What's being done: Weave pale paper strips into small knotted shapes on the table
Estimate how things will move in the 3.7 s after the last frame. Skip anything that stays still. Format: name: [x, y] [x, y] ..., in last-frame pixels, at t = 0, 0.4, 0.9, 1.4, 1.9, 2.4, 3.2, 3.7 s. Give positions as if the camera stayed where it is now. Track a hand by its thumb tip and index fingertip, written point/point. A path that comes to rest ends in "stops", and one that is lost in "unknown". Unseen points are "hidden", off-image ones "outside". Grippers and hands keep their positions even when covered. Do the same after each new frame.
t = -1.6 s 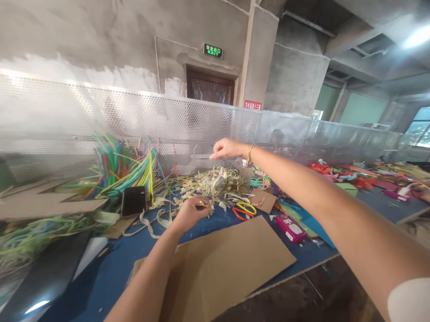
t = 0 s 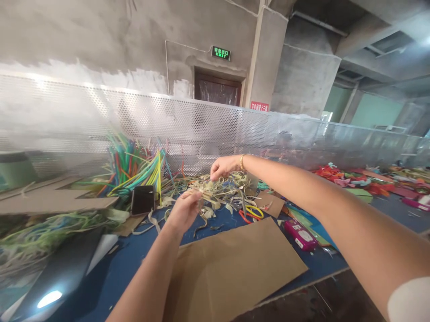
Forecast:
pale paper strip coil: [194, 194] [160, 195] [185, 187] [200, 195] [167, 191] [177, 188] [179, 192] [193, 193]
left hand: [201, 194]/[198, 195] [164, 186]/[160, 195] [197, 188]/[192, 189] [211, 200]/[209, 198] [173, 186]/[170, 189] [190, 188]/[187, 189] [182, 189]/[179, 189] [207, 196]/[204, 197]
right hand: [211, 183]/[214, 181] [239, 163]/[244, 163] [218, 157]/[219, 155] [208, 188]/[209, 187] [236, 152]/[238, 152] [216, 130]/[216, 128] [231, 145]/[233, 144] [212, 179]/[213, 178]

